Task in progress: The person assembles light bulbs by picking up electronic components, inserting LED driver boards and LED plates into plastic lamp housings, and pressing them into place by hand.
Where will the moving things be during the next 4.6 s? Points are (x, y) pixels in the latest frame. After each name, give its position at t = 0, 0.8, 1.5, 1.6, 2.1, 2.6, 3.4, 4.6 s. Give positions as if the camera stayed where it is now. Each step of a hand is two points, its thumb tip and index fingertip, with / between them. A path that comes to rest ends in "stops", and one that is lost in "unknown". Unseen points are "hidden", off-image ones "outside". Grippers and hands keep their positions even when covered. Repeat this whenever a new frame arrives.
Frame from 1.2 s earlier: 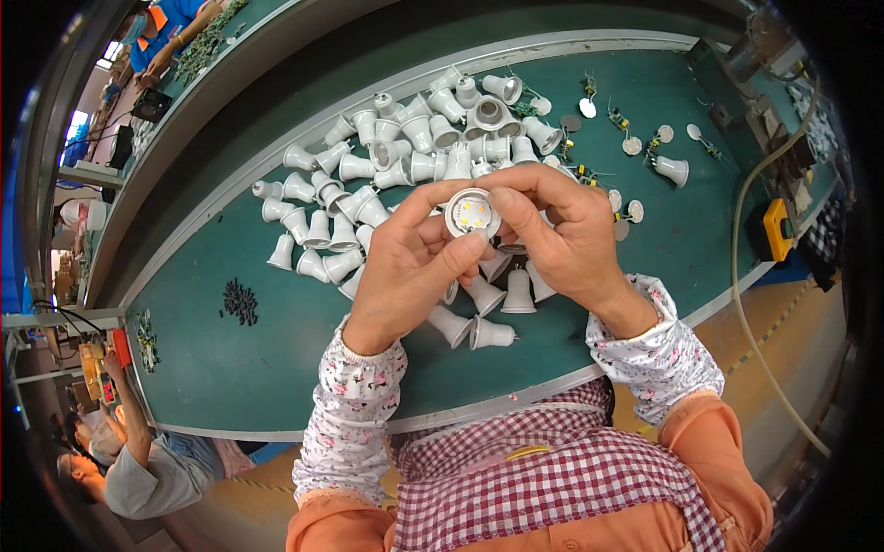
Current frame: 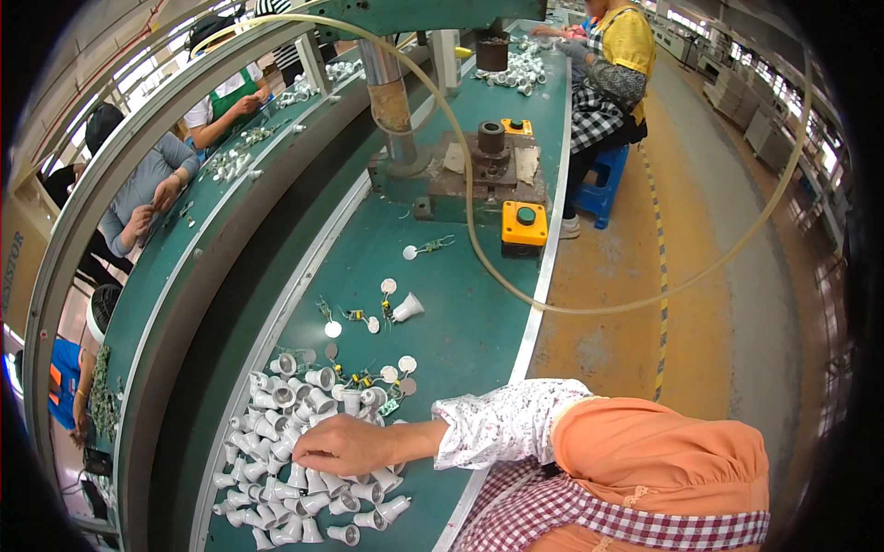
white lamp housing with LED plate: hidden hidden (315, 465) (315, 471) (334, 476) (281, 458) (308, 436) outside
left hand: outside (307, 506)/(310, 487) (335, 485)/(326, 460) (337, 491)/(328, 464) (348, 495)/(344, 469) (280, 474)/(271, 440) (303, 442)/(299, 417) outside
right hand: (306, 464)/(305, 461) (312, 503)/(301, 493) (304, 432)/(295, 436) (300, 437)/(292, 443) (302, 430)/(310, 431) (321, 400)/(327, 400) (316, 433)/(305, 420) (330, 445)/(326, 441)

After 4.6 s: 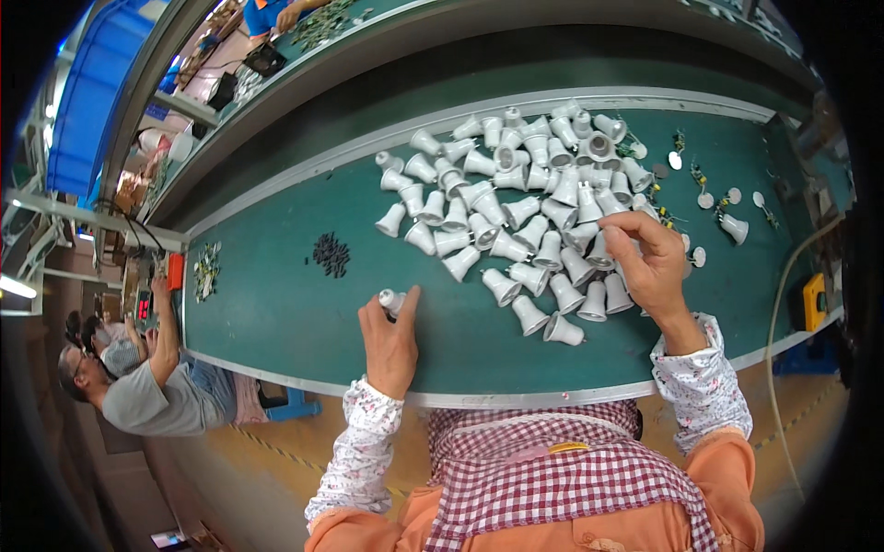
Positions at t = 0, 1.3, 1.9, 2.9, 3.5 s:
white lamp housing with LED plate: (392, 302) (345, 263) (542, 260) (553, 264) (562, 193)
left hand: (404, 319)/(416, 289) (367, 271)/(363, 239) (544, 255)/(552, 234) (565, 270)/(568, 242) (564, 212)/(566, 184)
right hand: (606, 232)/(603, 224) (603, 239)/(598, 230) (564, 271)/(559, 242) (576, 269)/(573, 245) (601, 248)/(603, 221)

